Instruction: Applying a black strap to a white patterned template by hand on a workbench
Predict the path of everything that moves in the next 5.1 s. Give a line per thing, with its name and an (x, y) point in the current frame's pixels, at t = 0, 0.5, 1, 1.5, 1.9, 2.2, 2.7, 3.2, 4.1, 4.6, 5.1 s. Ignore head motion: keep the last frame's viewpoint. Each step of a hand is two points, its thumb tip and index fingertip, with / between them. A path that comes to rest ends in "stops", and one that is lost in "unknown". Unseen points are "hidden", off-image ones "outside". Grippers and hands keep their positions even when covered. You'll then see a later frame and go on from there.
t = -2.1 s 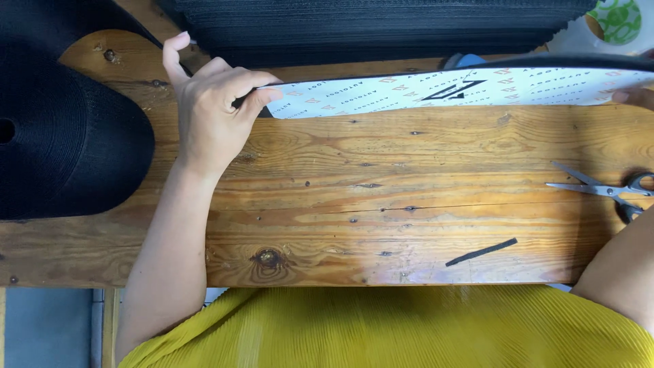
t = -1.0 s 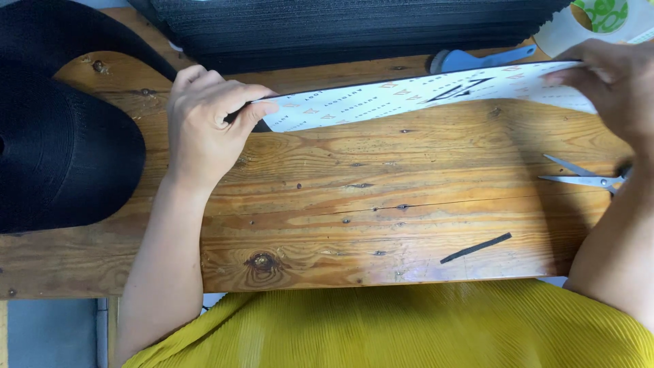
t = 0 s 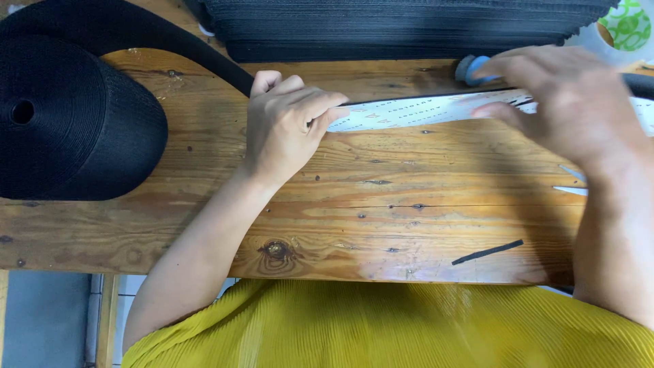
white patterned template: (501, 102) (501, 108) (502, 109) (499, 109) (501, 108) (500, 108) (508, 114) (536, 139) (523, 140) (514, 137) (524, 137)
black strap: (240, 80) (241, 93) (239, 102) (238, 103) (240, 99) (238, 99) (228, 88) (289, 114) (286, 132) (281, 159) (313, 161)
large roll of black strap: (72, 121) (72, 121) (72, 121) (72, 121) (72, 121) (72, 121) (72, 121) (72, 121) (74, 123) (51, 133) (50, 136)
left hand: (348, 103)/(343, 104) (329, 110)/(346, 113) (339, 111)/(352, 103) (331, 97)/(348, 112) (335, 98)/(348, 111) (341, 101)/(345, 104) (340, 113)/(327, 107) (269, 81)/(234, 91) (121, 116)/(72, 67) (70, 178)/(56, 124) (322, 135)/(321, 93)
right hand: (473, 111)/(482, 71) (376, 120)/(391, 115) (379, 118)/(390, 117) (374, 117)/(383, 111) (372, 114)/(397, 114) (380, 110)/(386, 110) (384, 109)/(392, 108) (403, 111)/(421, 115) (382, 121)/(394, 111) (374, 132)/(374, 124) (390, 127)/(388, 123)

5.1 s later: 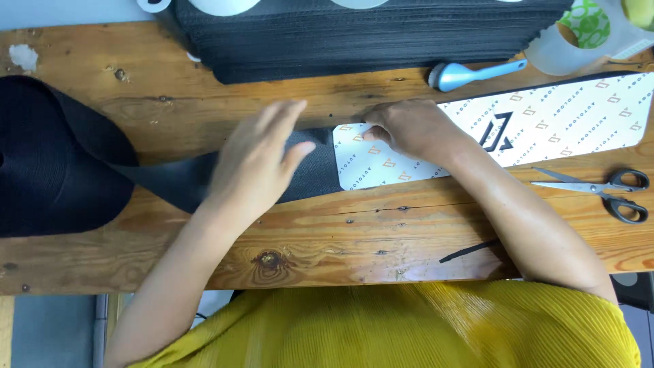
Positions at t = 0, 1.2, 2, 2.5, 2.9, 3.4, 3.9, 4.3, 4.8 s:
white patterned template: (497, 133) (494, 128) (485, 125) (479, 119) (453, 122) (421, 101) (393, 101) (382, 102) (368, 98)
black strap: (301, 169) (239, 174) (234, 175) (219, 168) (191, 129) (239, 105) (212, 101) (207, 101) (203, 101)
left hand: (304, 143)/(300, 105) (333, 134)/(338, 128) (331, 132)/(331, 123) (327, 128)/(321, 126) (297, 105)/(285, 106) (263, 87)/(252, 91) (228, 84)/(218, 86) (214, 85)/(201, 85) (199, 81)/(186, 80)
right hand: (371, 132)/(370, 129) (373, 134)/(367, 132) (361, 132)/(358, 117) (370, 125)/(368, 106) (443, 115)/(444, 96) (422, 93)/(432, 78) (443, 102)/(465, 89) (511, 102)/(545, 103) (521, 102)/(532, 90)

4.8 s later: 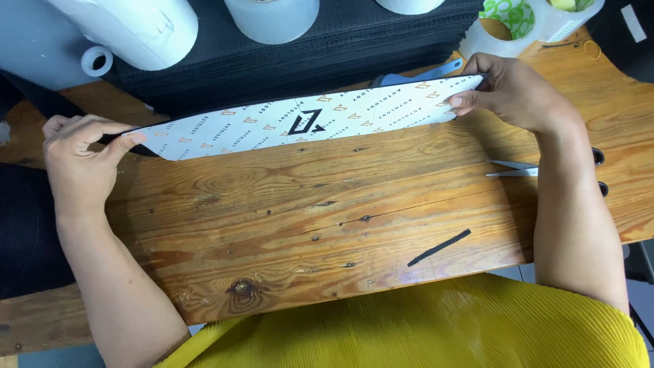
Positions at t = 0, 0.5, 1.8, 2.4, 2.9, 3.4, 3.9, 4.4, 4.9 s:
right hand: (452, 102)/(460, 89) (467, 94)/(466, 103) (467, 94)/(462, 110) (469, 97)/(465, 111) (467, 93)/(467, 115) (468, 93)/(463, 110) (468, 110)/(463, 111) (465, 129)/(458, 114) (459, 112)/(466, 122)

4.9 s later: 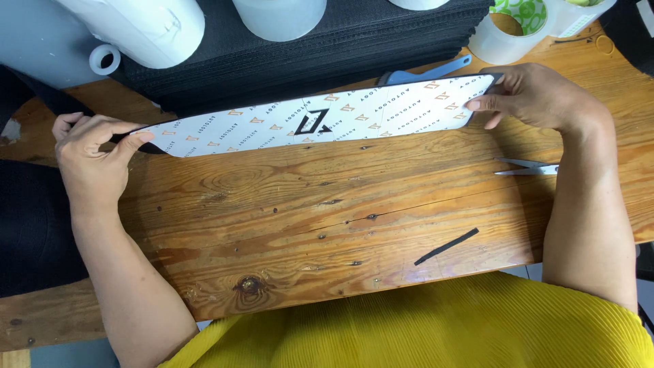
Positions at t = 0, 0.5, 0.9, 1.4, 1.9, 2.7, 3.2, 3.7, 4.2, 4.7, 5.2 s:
right hand: (470, 108)/(476, 118) (473, 105)/(476, 104) (472, 104)/(473, 109) (474, 102)/(463, 115) (480, 91)/(477, 101) (485, 91)/(485, 101) (485, 94)/(484, 100) (487, 98)/(481, 100) (484, 98)/(498, 103) (479, 90)/(479, 103) (480, 85)/(476, 105)

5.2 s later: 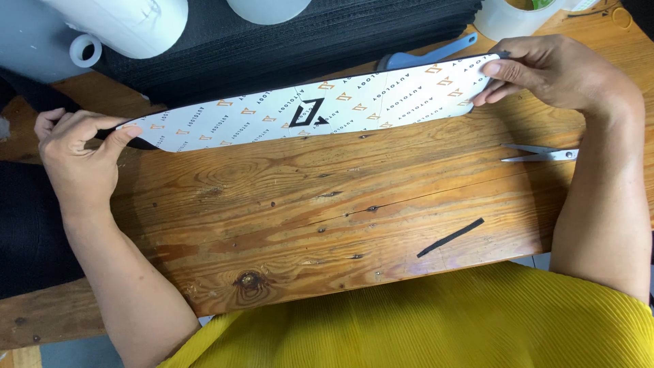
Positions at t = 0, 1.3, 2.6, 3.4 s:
right hand: (485, 67)/(481, 88) (490, 67)/(492, 78) (490, 71)/(500, 86) (490, 76)/(493, 95)

